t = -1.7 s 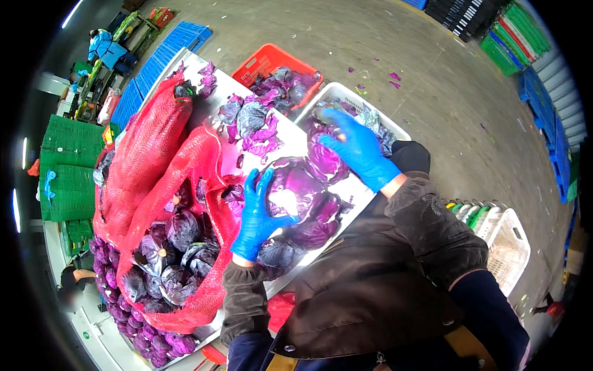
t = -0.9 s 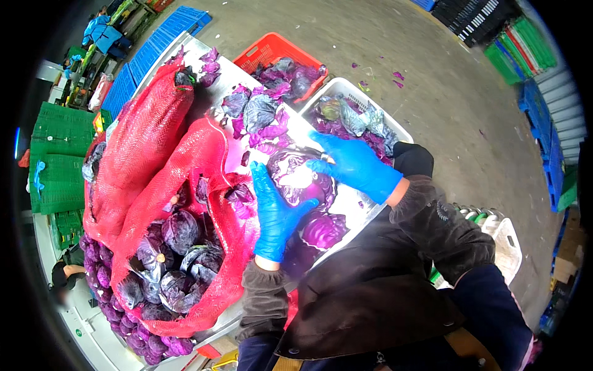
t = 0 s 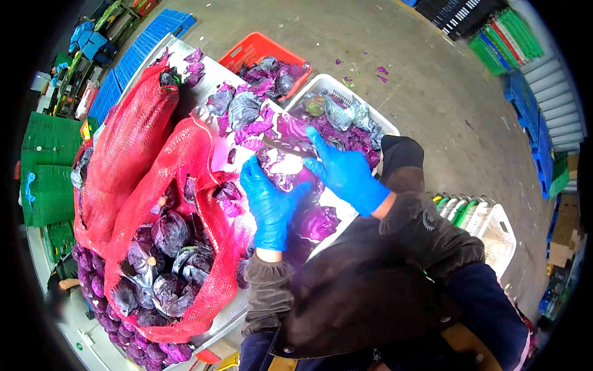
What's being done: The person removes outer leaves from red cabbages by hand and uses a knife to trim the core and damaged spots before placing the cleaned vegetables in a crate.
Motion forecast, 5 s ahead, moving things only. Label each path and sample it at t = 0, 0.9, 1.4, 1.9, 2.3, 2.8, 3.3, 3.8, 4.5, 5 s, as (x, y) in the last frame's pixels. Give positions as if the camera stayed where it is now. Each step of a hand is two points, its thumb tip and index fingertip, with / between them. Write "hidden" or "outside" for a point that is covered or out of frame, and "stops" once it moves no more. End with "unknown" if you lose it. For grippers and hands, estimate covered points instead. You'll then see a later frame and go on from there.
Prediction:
red cabbage head: (289, 172) (280, 179) (280, 172) (276, 169) (279, 167) (273, 165) (276, 169) (285, 171) (292, 171) (293, 164)
small curved knife: (289, 148) (307, 120) (286, 150) (281, 154) (298, 153) (284, 155) (284, 150) (322, 165) (315, 150) (319, 143)
left hand: (305, 184)/(252, 157) (296, 200)/(238, 176) (296, 192)/(241, 169) (296, 181)/(242, 165) (294, 181)/(247, 163) (291, 177)/(246, 163) (295, 179)/(246, 163) (299, 188)/(250, 162) (305, 188)/(256, 159) (303, 181)/(253, 159)
right hand: (308, 165)/(311, 129) (302, 137)/(311, 135) (305, 178)/(296, 148) (299, 166)/(296, 150) (300, 173)/(300, 155) (298, 168)/(290, 151) (303, 167)/(296, 154) (320, 178)/(318, 166) (314, 179)/(323, 153) (316, 171)/(319, 138)

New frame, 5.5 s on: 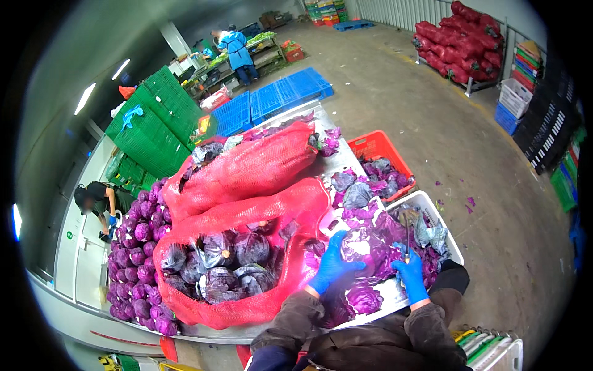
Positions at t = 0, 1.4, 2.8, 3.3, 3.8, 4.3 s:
red cabbage head: (366, 252) (365, 256) (362, 246) (361, 252) (368, 236) (359, 232)
small curved knife: (408, 239) (390, 243) (369, 237) (409, 233) (368, 235) (362, 220)
left hand: (364, 266)/(344, 232) (370, 284)/(338, 256) (377, 264)/(334, 235) (365, 274)/(335, 230) (379, 252)/(347, 220) (375, 245)/(341, 221)
right hand: (396, 263)/(399, 246) (373, 252)/(390, 238) (379, 252)/(389, 233) (402, 237)/(410, 239) (380, 250)/(390, 227) (373, 227)/(381, 230)

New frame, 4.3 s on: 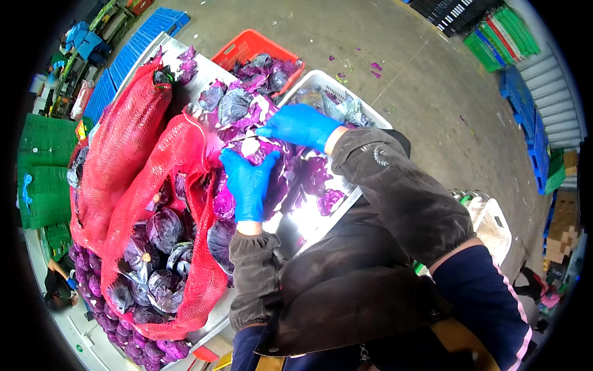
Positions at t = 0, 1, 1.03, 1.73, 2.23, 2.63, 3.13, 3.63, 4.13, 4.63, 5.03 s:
red cabbage head: (252, 150) (246, 167) (248, 166) (261, 151) (270, 175) (253, 177) (252, 177) (259, 179) (272, 192) (270, 190) (270, 178)
small curved knife: (246, 136) (316, 142) (314, 140) (254, 142) (294, 113) (245, 167) (284, 160) (315, 147) (273, 145) (274, 144) (285, 149)
left hand: (277, 155)/(226, 148) (243, 165)/(217, 157) (244, 167)/(214, 159) (284, 163)/(230, 143) (292, 193)/(235, 164) (275, 191)/(228, 165) (271, 194)/(225, 168) (268, 195)/(225, 173) (296, 207)/(236, 186) (291, 204)/(236, 175) (284, 212)/(239, 188)
right hand: (263, 137)/(276, 135) (309, 166)/(311, 148) (310, 166)/(312, 147) (273, 150)/(275, 126) (290, 126)/(299, 120) (274, 184)/(264, 163) (281, 173)/(276, 158) (294, 162)/(296, 137) (282, 169)/(272, 141) (282, 166)/(276, 142) (270, 159)/(264, 142)

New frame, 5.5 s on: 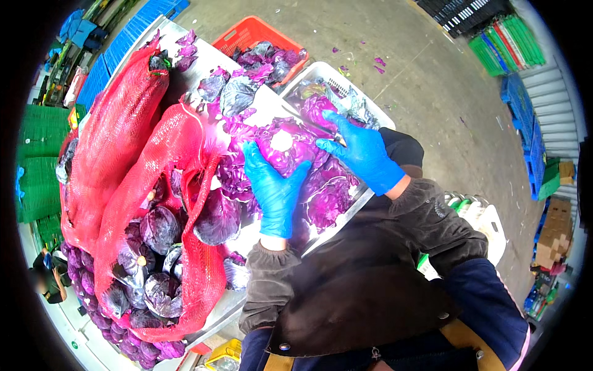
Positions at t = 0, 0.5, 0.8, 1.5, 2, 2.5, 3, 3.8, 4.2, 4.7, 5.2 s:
red cabbage head: (285, 148) (286, 148) (292, 160) (283, 161) (278, 160) (287, 160) (289, 160) (282, 159) (286, 159) (287, 159) (286, 173)
small curved knife: (324, 130) (293, 130) (291, 135) (284, 147) (288, 138) (286, 126) (273, 145) (294, 137) (282, 137) (285, 170) (342, 154)
left hand: (303, 164)/(248, 143) (305, 167)/(253, 143) (305, 184)/(256, 157) (301, 179)/(253, 145) (292, 178)/(246, 147) (304, 177)/(253, 145) (311, 172)/(261, 140) (295, 176)/(248, 146) (299, 179)/(251, 146) (301, 180)/(254, 143) (300, 195)/(252, 158)
right hand: (316, 148)/(325, 121) (297, 142)/(298, 125) (298, 108)/(308, 117) (309, 169)/(302, 149) (302, 171)/(301, 138) (305, 161)/(296, 139) (309, 158)/(300, 140) (314, 171)/(302, 133) (306, 170)/(308, 138) (313, 173)/(317, 151) (335, 157)/(334, 138)

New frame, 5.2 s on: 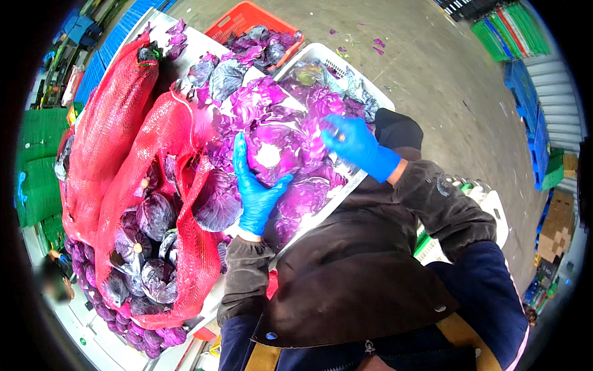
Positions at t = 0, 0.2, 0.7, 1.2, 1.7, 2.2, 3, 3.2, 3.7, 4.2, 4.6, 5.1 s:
red cabbage head: (275, 153) (265, 160) (271, 153) (281, 157) (264, 179) (232, 179) (267, 165) (292, 163) (286, 157) (292, 151) (292, 153) (282, 165)
small curved knife: (334, 133) (352, 116) (286, 114) (306, 124) (292, 118) (313, 96) (330, 105) (322, 110) (324, 142) (290, 141) (283, 134) (311, 102)
left hand: (290, 175)/(240, 138) (281, 183)/(230, 151) (288, 155)/(234, 141) (302, 175)/(244, 155) (289, 191)/(233, 180) (218, 201)/(210, 182) (254, 173)/(246, 154) (297, 182)/(269, 141) (304, 171)/(258, 154) (309, 161)/(266, 138) (306, 169)/(262, 142) (291, 187)/(253, 157)
right hand: (326, 136)/(326, 116) (344, 126)/(349, 111) (278, 132)/(286, 126) (297, 137)/(305, 119) (290, 134)/(299, 121) (310, 109)/(318, 99) (325, 137)/(322, 120) (312, 132)/(313, 97) (313, 155)/(318, 132) (315, 157)/(311, 126) (308, 149)/(306, 129) (310, 121)/(314, 120)

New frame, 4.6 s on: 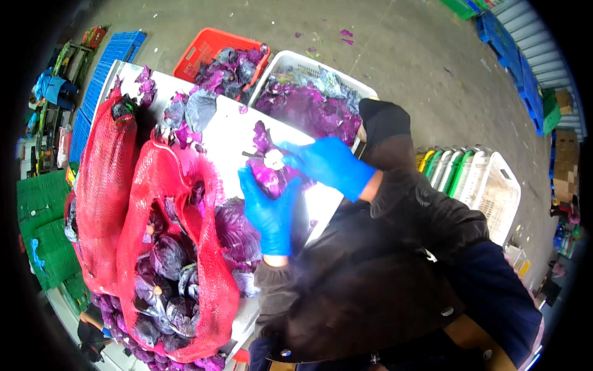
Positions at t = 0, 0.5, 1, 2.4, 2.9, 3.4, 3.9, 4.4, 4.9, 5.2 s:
red cabbage head: (276, 172) (270, 185) (268, 182) (263, 181) (266, 180) (272, 181) (276, 176) (281, 182) (266, 182) (273, 178)
small curved knife: (261, 156) (282, 116) (267, 158) (254, 192) (311, 156) (261, 172) (294, 155) (280, 176) (334, 178) (300, 163)
left hand: (294, 183)/(245, 168) (285, 204)/(240, 185) (282, 198)/(240, 176) (276, 198)/(240, 170) (270, 196)/(238, 171) (290, 189)/(240, 157) (293, 185)/(256, 155) (300, 192)/(258, 157) (280, 194)/(244, 166) (285, 200)/(248, 168)
right hand: (288, 165)/(283, 145) (285, 135)/(291, 132) (283, 180)/(268, 162) (289, 185)/(266, 167) (299, 179)/(292, 151) (286, 190)/(273, 165) (288, 172)/(284, 160) (301, 181)/(292, 166) (318, 181)/(313, 168) (291, 187)/(275, 152)

